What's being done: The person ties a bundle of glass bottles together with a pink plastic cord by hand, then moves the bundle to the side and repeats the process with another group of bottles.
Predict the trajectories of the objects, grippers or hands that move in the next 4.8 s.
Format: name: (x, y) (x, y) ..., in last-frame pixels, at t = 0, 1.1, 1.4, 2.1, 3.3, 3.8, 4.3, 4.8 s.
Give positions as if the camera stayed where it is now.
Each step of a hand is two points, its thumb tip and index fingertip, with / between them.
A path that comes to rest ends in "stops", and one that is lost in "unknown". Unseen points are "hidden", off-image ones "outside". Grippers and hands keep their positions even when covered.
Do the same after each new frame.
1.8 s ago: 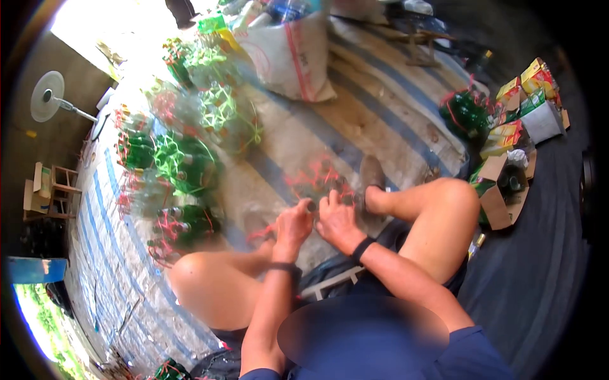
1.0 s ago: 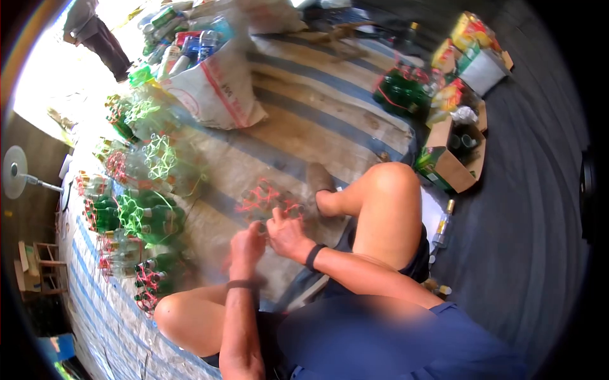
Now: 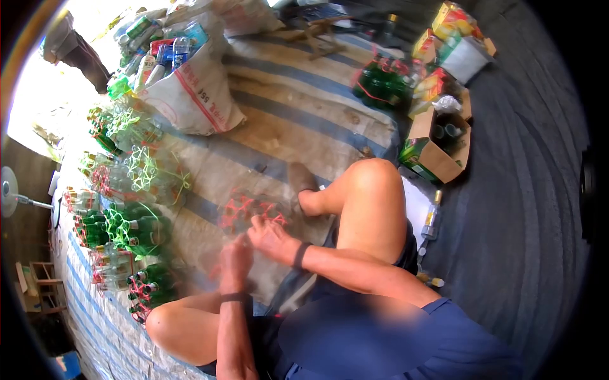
pink plastic cord: (246, 220) (243, 227) (243, 224) (241, 218) (237, 213) (250, 213) (246, 215) (242, 218)
left hand: (247, 243)/(244, 232) (263, 242)/(257, 243) (261, 241)/(255, 243) (253, 236)/(253, 240) (255, 231)/(250, 234) (256, 227)/(254, 226) (253, 227)/(251, 228) (251, 231)/(248, 234)
right hand: (258, 235)/(257, 227) (268, 234)/(260, 225) (267, 233)/(259, 225) (263, 230)/(259, 226) (267, 229)/(258, 222) (265, 230)/(252, 214) stops

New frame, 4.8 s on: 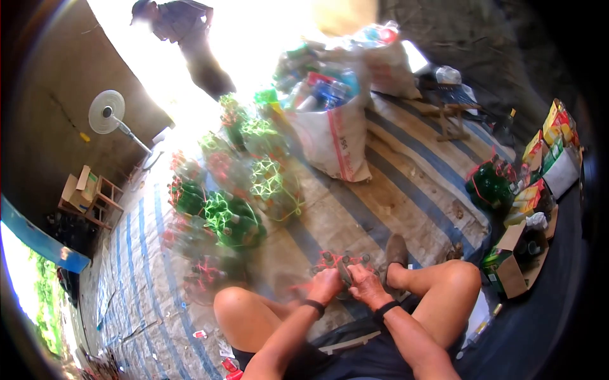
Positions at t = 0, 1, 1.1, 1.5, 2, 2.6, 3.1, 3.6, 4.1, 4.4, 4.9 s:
pink plastic cord: (340, 263) (336, 273) (335, 273) (335, 276) stops
left hand: (340, 277)/(336, 278) (337, 284)/(332, 286) (336, 285)/(334, 286) (336, 286)/(334, 287) (336, 287)/(333, 289) (336, 288)/(336, 290) stops

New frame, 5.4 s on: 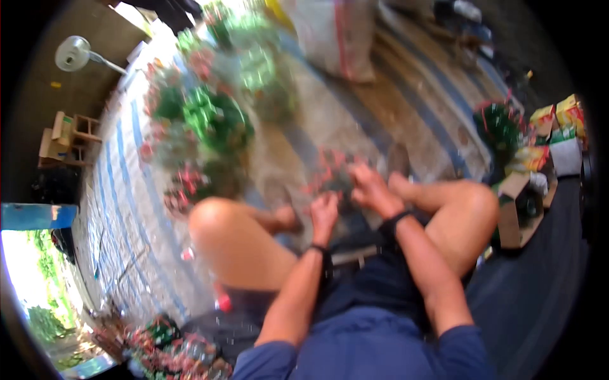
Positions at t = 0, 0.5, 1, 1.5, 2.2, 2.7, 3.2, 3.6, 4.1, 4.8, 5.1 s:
pink plastic cord: (337, 182) (338, 189) (330, 191) (327, 190) (330, 188) (336, 189) (338, 186) stops
right hand: (359, 189)/(350, 168) (358, 178)/(351, 175) (346, 188)/(337, 187) (347, 191)/(334, 194) (346, 186)/(344, 183) (352, 176)/(352, 174) (348, 164)/(347, 160) (344, 161)/(338, 157) (334, 159)/(333, 158) (342, 159)/(339, 159) (344, 158)/(342, 159)

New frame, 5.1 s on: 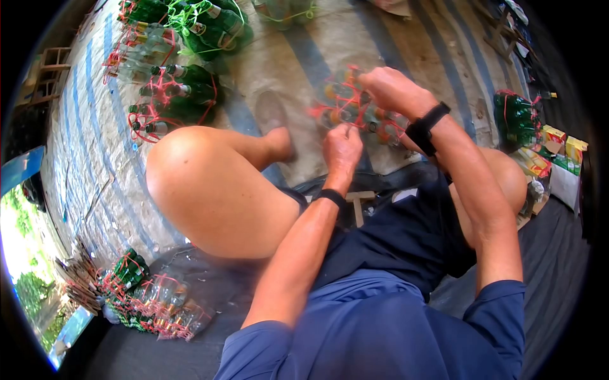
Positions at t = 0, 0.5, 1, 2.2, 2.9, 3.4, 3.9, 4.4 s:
pink plastic cord: (360, 111) (360, 111) (357, 111) (347, 110) (349, 114) (346, 114) (347, 114) (349, 118)
left hand: (354, 124)/(355, 125) (357, 125)/(356, 128) (352, 125)/(353, 129) (340, 125)/(340, 130) (341, 125)/(341, 123) (340, 127)/(342, 127) stops
right hand: (378, 86)/(374, 87) (369, 80)/(370, 80) (371, 83)/(373, 81) (361, 101)/(366, 86) (361, 106)/(367, 92) (354, 128)/(364, 92) stops

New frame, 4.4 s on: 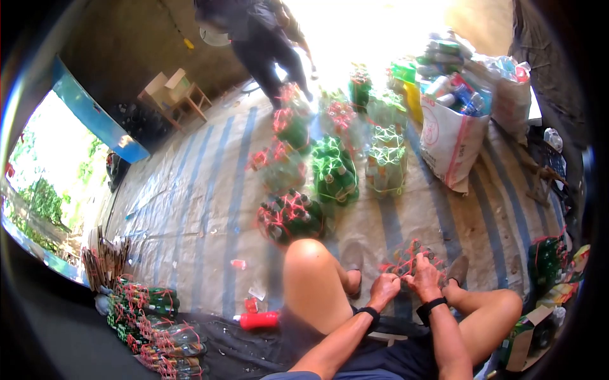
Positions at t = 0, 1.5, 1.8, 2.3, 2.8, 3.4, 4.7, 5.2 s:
pink plastic cord: (403, 272) (402, 284) (400, 279) (406, 276) (407, 275) (410, 274) stops
left hand: (396, 277)/(398, 279) (400, 295)/(399, 298) (398, 272)/(398, 270) (398, 270)/(401, 266) (404, 273)/(405, 273) (407, 270)/(406, 270) (408, 266)/(404, 266) (408, 267)/(406, 265)
right hand: (405, 276)/(418, 256) (404, 276)/(401, 282) (405, 274)/(403, 281) (406, 278)/(406, 285) (409, 275)/(407, 280) (412, 278)/(412, 281) (417, 268)/(417, 265) (413, 269)/(414, 267)

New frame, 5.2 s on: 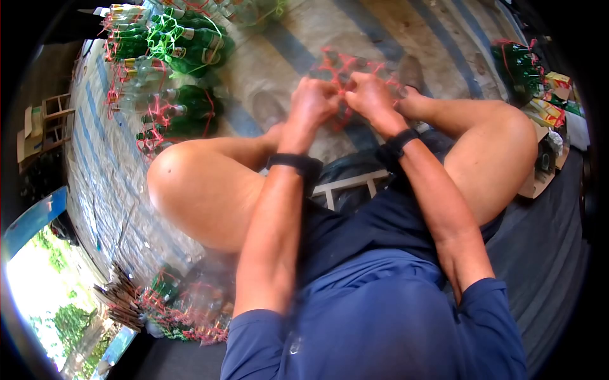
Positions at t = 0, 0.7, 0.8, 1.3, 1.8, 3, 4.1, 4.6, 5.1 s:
right hand: (348, 91)/(348, 88) (346, 90)/(351, 86) (346, 89)/(350, 86) (350, 91)/(349, 89) (348, 91)/(350, 89) (342, 94)/(346, 90) (343, 99)/(347, 95) (338, 128)/(343, 122) (342, 132)/(343, 127)

